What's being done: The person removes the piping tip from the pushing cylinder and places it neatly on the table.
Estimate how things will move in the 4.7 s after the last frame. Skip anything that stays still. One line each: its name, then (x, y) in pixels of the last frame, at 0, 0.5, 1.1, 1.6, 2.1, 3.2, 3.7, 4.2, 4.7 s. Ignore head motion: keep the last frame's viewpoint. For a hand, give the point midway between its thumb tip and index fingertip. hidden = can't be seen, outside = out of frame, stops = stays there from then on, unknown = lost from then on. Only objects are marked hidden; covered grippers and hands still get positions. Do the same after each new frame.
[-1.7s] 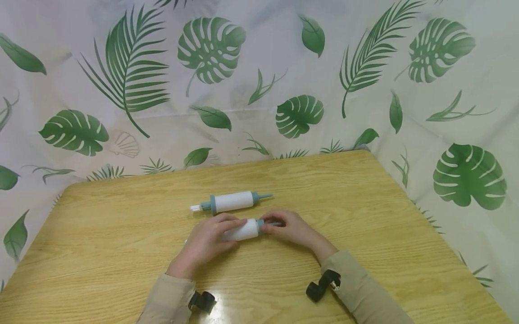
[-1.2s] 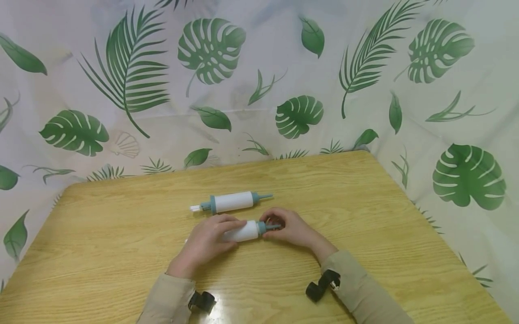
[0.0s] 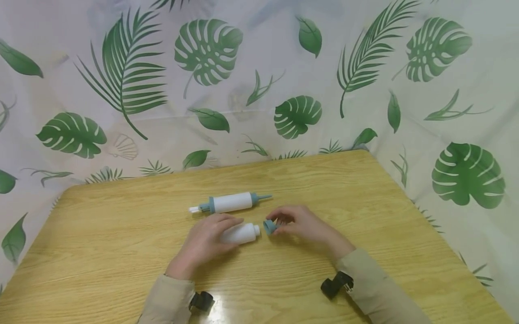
teal piping tip: (280, 226) (274, 225) (271, 224) (269, 220) (257, 221) (261, 223) (273, 223) (280, 224) (281, 229)
teal screw ring: (270, 227) (263, 228) (262, 224) (258, 221) (263, 220) (273, 216) (296, 214) (301, 223) (302, 223)
left hand: (250, 227) (268, 222) (268, 222) (266, 219) (270, 217) (270, 219) (280, 220) (286, 220) (285, 223)
right hand: (276, 220) (272, 221) (273, 219) (280, 215) (275, 214) (280, 212) (299, 211) (304, 218) (304, 219)

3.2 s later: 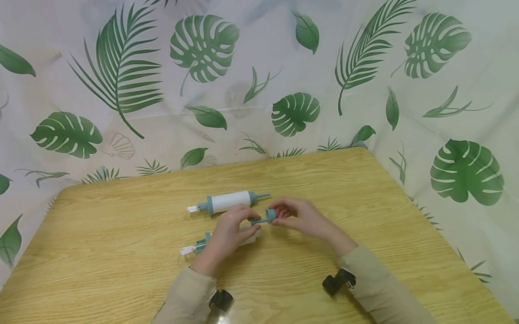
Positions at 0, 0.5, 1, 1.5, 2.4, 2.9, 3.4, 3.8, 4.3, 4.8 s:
teal piping tip: (259, 221) (271, 221) (279, 222) (280, 228) stops
teal screw ring: (271, 215) (294, 213) (299, 222) stops
left hand: (269, 218) (278, 218) (284, 218) (284, 221) (272, 207) (239, 194) stops
right hand: (278, 211) (297, 210) (302, 217) (303, 217) (296, 210) (274, 196) (258, 195) (257, 199) (256, 193) (257, 192)

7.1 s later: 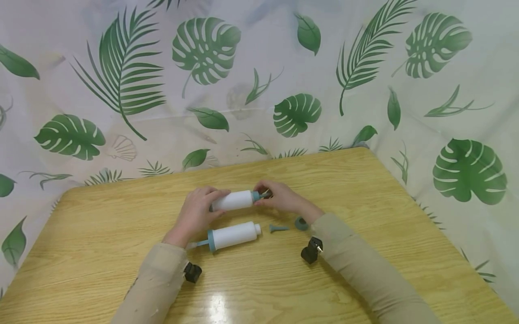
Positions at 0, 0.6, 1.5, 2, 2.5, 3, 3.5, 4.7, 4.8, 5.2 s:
teal piping tip: (266, 194) (267, 195) (268, 196) (269, 199) (273, 197) (270, 198) (268, 199) (261, 202) (262, 202) (255, 202)
left hand: (239, 199) (240, 199) (237, 202) (238, 203) (240, 201) (262, 198) (267, 201) stops

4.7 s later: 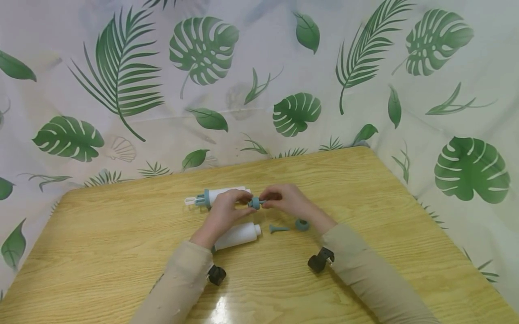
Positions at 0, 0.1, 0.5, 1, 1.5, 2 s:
teal screw ring: (255, 203) (256, 203) (260, 202) (267, 196) (287, 197) (289, 198)
left hand: (263, 200) (263, 200) (266, 200) (262, 196) (273, 195) (276, 199)
right hand: (269, 199) (268, 199) (267, 199) (274, 195) (292, 195) (294, 194)

